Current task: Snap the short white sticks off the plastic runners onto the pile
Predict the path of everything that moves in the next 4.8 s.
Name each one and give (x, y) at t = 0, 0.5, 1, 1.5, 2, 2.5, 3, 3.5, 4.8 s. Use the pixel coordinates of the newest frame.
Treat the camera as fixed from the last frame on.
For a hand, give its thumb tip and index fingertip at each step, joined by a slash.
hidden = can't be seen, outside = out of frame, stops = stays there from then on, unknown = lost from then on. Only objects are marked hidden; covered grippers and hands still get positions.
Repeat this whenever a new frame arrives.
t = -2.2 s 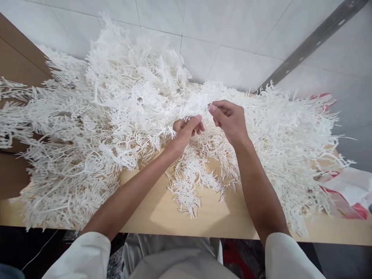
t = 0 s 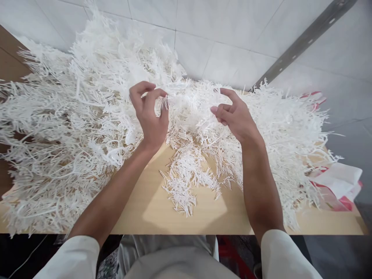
white plastic runner with short sticks: (206, 107) (213, 102) (229, 103) (232, 117) (208, 126) (203, 137) (203, 141) (204, 141) (200, 137)
left hand: (171, 100)/(168, 95) (169, 99)/(179, 89) (203, 134)/(217, 123) (212, 137)/(205, 120) (210, 131)/(202, 129) (205, 138)/(205, 135) (204, 143)/(205, 141) (204, 141)/(204, 140) (201, 137)/(200, 136)
right hand: (212, 109)/(216, 94) (216, 105)/(218, 105) (227, 101)/(238, 91) (227, 124)/(230, 112) (208, 135)/(209, 124) (208, 138)/(206, 140) (207, 144)/(211, 148) (208, 147)/(211, 151) (213, 142)/(211, 141)

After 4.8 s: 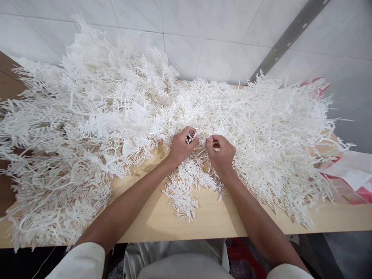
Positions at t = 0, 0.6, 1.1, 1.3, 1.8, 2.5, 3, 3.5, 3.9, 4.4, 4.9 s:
white plastic runner with short sticks: (196, 136) (202, 140) (195, 138) (200, 137) (204, 139) (189, 138) (197, 135) (198, 140) (201, 141) (193, 142) (198, 138)
left hand: (197, 136)/(196, 136) (204, 141)/(204, 141) (195, 133)/(193, 134) (199, 137)/(197, 136) (203, 142)/(200, 139) (190, 130)/(187, 134) (193, 135)/(194, 131) (199, 141)/(199, 138) (199, 141)/(200, 140) (193, 137)/(191, 141) (197, 138)/(198, 137)
right hand: (210, 140)/(208, 139) (210, 138)/(208, 143) (207, 144)/(208, 149) (209, 138)/(212, 137) (211, 137)/(209, 139) (205, 147)/(199, 149) (206, 141)/(206, 133) (199, 143)/(202, 141) (203, 142)/(205, 142) (203, 149)/(203, 152) (203, 139)/(202, 130)

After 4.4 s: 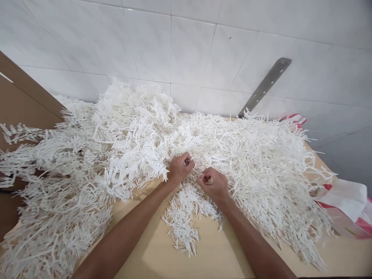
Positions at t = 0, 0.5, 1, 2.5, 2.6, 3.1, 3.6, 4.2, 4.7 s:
white plastic runner with short sticks: (194, 167) (198, 163) (197, 164) (200, 161) (200, 162) (200, 163) (201, 161) (201, 164) (204, 167)
left hand: (194, 162)/(192, 166) (197, 163)/(198, 162) (199, 164)/(198, 164) (195, 158)/(194, 159) (196, 159)/(196, 158) (197, 165)/(195, 166) (200, 164)/(201, 156) (202, 167)/(203, 161) (201, 165)/(198, 169)
right hand: (202, 174)/(203, 177) (202, 165)/(201, 156) (201, 167)/(199, 167) (205, 166)/(205, 163) (205, 166)/(203, 160) (204, 167)/(202, 165) (205, 165)/(205, 161) (208, 165)/(206, 162) (207, 167)/(206, 166)

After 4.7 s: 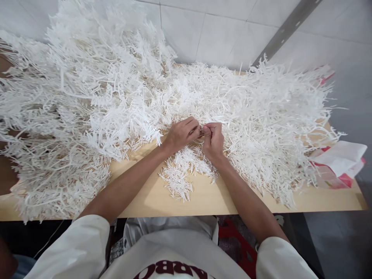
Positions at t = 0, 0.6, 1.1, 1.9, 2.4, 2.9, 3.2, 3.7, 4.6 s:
right hand: (204, 128)/(204, 128) (204, 127)/(201, 123) (202, 127)/(202, 125) (201, 128)/(198, 129) (200, 129)/(203, 120) (201, 126)/(202, 129) (202, 127)/(201, 125) (204, 125)/(201, 118) (202, 126)/(202, 131)

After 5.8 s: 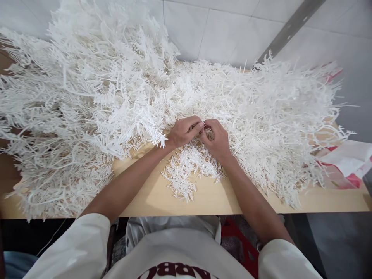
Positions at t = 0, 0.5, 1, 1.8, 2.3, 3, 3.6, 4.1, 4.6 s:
white plastic runner with short sticks: (203, 126) (202, 129) (193, 127) (202, 129) (199, 128) (195, 125) (188, 123) (198, 121) (200, 124)
left hand: (204, 124)/(199, 132) (204, 127)/(195, 135) (195, 114)/(191, 125) (202, 126)/(194, 133) (201, 121)/(194, 130) (198, 117)/(191, 127) (189, 106)/(190, 117) (197, 117)/(196, 101) (201, 119)/(198, 108)
right hand: (201, 130)/(201, 127) (204, 133)/(207, 138) (201, 137)/(201, 142) (200, 133)/(204, 138) (201, 130)/(199, 136) (196, 131)/(195, 135) (195, 134)/(189, 131) (208, 122)/(209, 126) (210, 124)/(204, 122)

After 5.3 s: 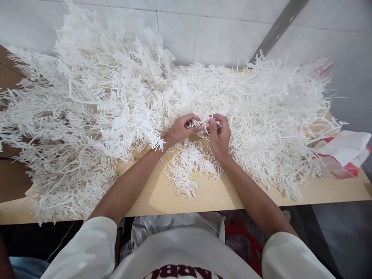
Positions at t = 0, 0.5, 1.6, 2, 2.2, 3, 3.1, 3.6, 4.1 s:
white plastic runner with short sticks: (202, 123) (187, 119) (197, 121) (199, 126) (193, 124) (201, 127) (202, 127) (199, 130) (191, 126)
left hand: (205, 127)/(201, 122) (197, 119)/(192, 118) (204, 125)/(194, 118) (203, 121)/(194, 127) (195, 114)/(188, 122) (204, 124)/(195, 131) (204, 126)/(195, 132) (201, 124)/(194, 130) (190, 111)/(183, 120)
right hand: (214, 121)/(209, 118) (218, 123)/(216, 115) (205, 124)/(206, 123) (203, 130)/(203, 126) (201, 133)/(198, 127) (204, 131)/(208, 132) (204, 131)/(209, 129) (203, 137)/(205, 132) (201, 137)/(200, 133)

